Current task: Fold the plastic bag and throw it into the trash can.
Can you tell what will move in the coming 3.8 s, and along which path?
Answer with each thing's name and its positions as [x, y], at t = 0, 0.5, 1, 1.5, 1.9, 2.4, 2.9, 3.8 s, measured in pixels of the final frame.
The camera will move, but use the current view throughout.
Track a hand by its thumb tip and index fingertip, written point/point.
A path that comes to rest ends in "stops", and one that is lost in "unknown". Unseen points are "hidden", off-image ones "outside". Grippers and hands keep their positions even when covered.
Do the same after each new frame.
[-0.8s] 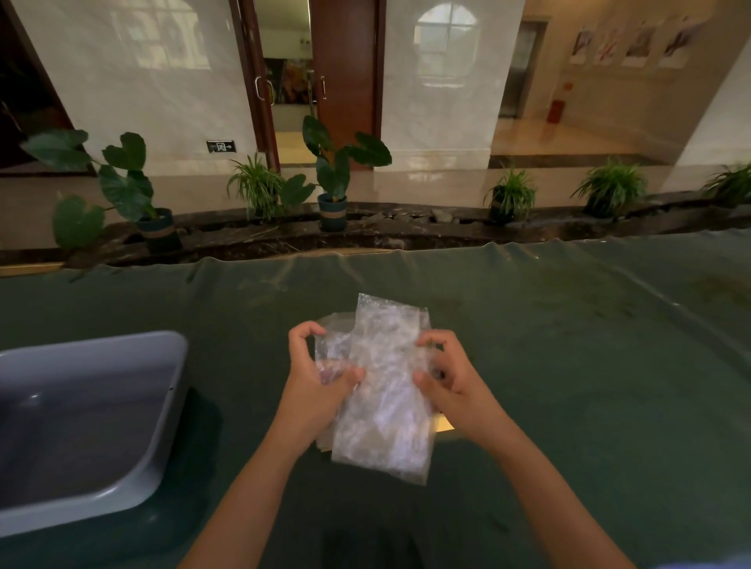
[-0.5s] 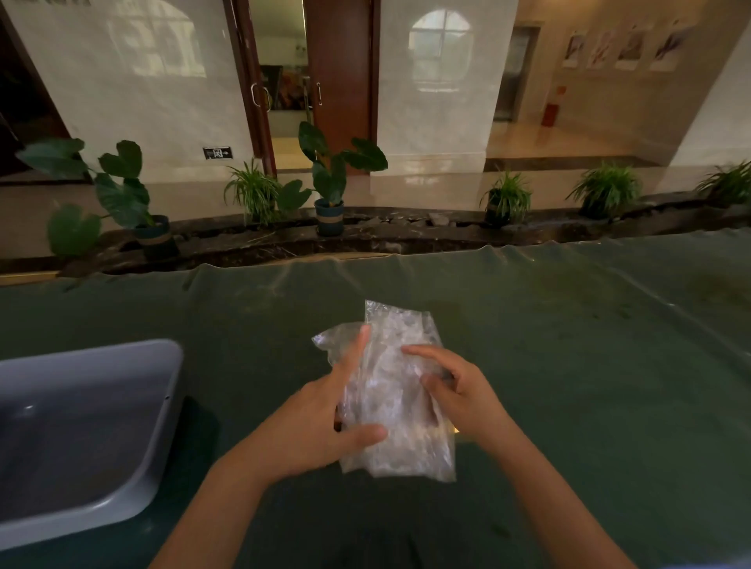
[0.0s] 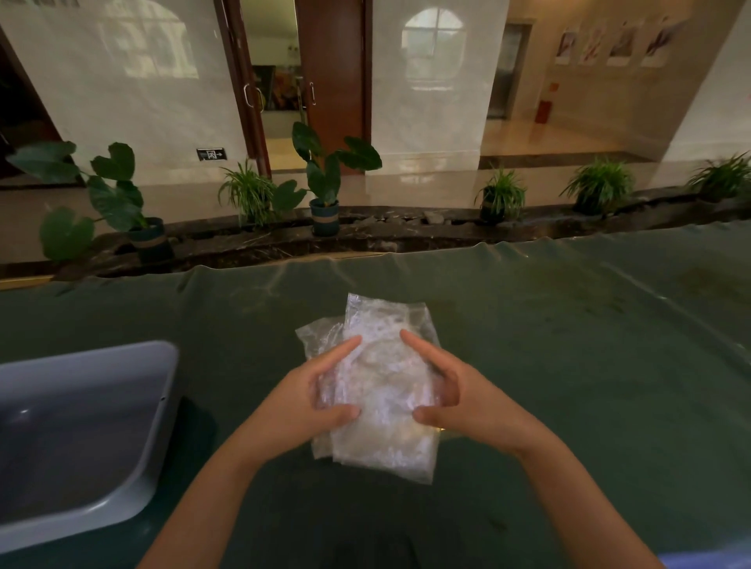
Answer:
clear plastic bag: [380, 388] [385, 381] [401, 388] [438, 426] [551, 481] outside outside outside
left hand: [364, 411]/[366, 338] [358, 380]/[369, 365] [393, 408]/[365, 324] [425, 435]/[417, 379] [520, 476]/[527, 434] outside outside outside
right hand: [410, 414]/[397, 333] [416, 382]/[408, 374] [430, 374]/[426, 360] [477, 402]/[469, 392] [602, 500]/[598, 470] outside outside outside

